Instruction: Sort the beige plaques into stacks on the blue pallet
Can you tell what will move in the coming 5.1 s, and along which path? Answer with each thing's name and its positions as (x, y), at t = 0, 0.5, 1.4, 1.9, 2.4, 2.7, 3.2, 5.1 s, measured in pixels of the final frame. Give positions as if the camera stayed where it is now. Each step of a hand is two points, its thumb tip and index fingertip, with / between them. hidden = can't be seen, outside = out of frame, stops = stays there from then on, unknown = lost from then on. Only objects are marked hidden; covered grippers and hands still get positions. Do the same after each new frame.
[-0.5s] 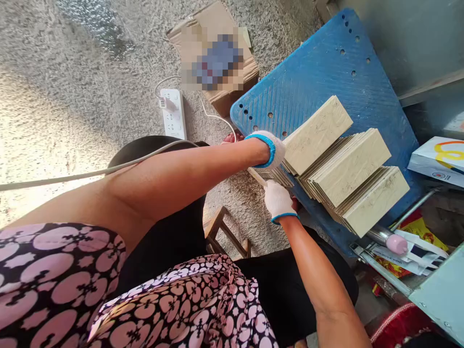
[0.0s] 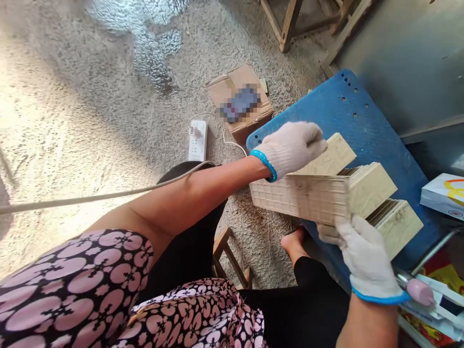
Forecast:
beige plaque: (301, 198) (360, 192) (328, 165) (328, 166) (326, 166) (328, 166) (330, 161) (330, 161)
beige plaque: hidden hidden hidden hidden hidden hidden (288, 201) (298, 193)
left hand: (321, 145)/(316, 147) (355, 151)/(347, 160) (317, 167)/(328, 151) unknown
right hand: (332, 219)/(330, 229) (359, 217)/(358, 211) (312, 194)/(317, 188) (306, 194)/(305, 191) (305, 200)/(311, 192) (293, 213)/(297, 215) (290, 212)/(292, 211) (334, 209)/(328, 216)

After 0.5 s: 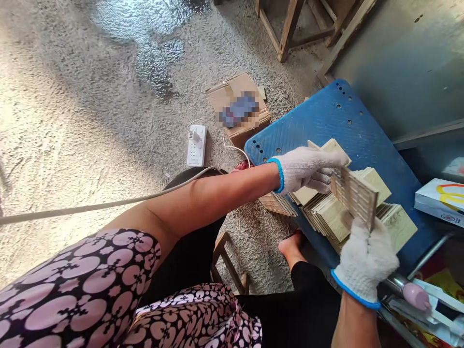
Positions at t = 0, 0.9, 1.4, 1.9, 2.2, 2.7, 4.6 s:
beige plaque: (354, 196) (324, 170) (324, 170) (322, 171) (324, 170) (326, 166) (326, 166)
beige plaque: hidden hidden hidden hidden hidden (286, 205) (295, 197)
left hand: (348, 156)/(341, 165) (313, 172)/(324, 156) unknown
right hand: (354, 221)/(353, 214) (308, 198)/(314, 193) (303, 198)/(302, 195) (302, 204)/(308, 196) (290, 217)/(294, 219) (287, 216)/(290, 216) (329, 213)/(324, 220)

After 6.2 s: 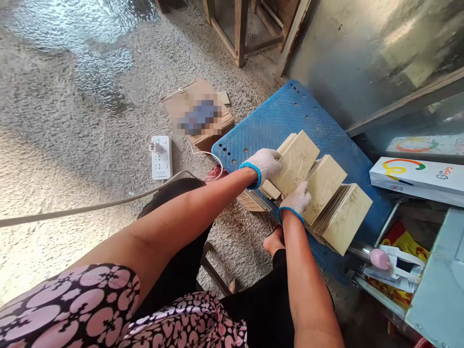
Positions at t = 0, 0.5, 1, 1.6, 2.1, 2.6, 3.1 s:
left hand: (278, 167)/(281, 164) (277, 174)/(276, 164) (278, 181)/(274, 165) (280, 179)/(281, 163) (275, 168)/(276, 147) (272, 167)/(275, 149) (274, 170)/(276, 151)

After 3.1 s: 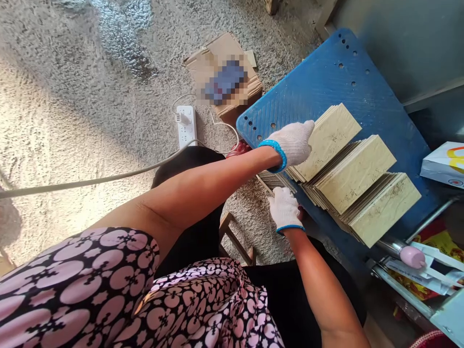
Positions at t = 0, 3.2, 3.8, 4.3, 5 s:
beige plaque: (271, 184) (326, 142) (328, 142) (331, 138) (331, 138)
left hand: (306, 150)/(310, 127) (303, 153)/(300, 150) (305, 155)/(304, 150) (312, 152)/(313, 142) (307, 150)/(309, 138)
right hand: (271, 199)/(274, 196) (325, 158)/(312, 160) (324, 162)/(319, 164) (283, 197)/(284, 190) (276, 199)/(281, 196)

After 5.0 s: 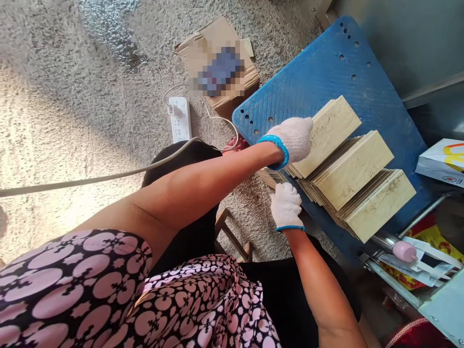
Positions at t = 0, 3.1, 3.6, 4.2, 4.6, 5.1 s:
beige plaque: (276, 178) (328, 136) stops
left hand: (305, 145)/(307, 133) (305, 154)/(302, 147) (304, 157)/(302, 146) (310, 153)/(310, 138) (313, 148)/(314, 130) (308, 144)/(309, 121)
right hand: (273, 196)/(277, 192) (327, 155)/(313, 157) (318, 159)/(312, 168) (305, 178)/(301, 178) (275, 195)/(282, 184) (274, 194)/(280, 186)

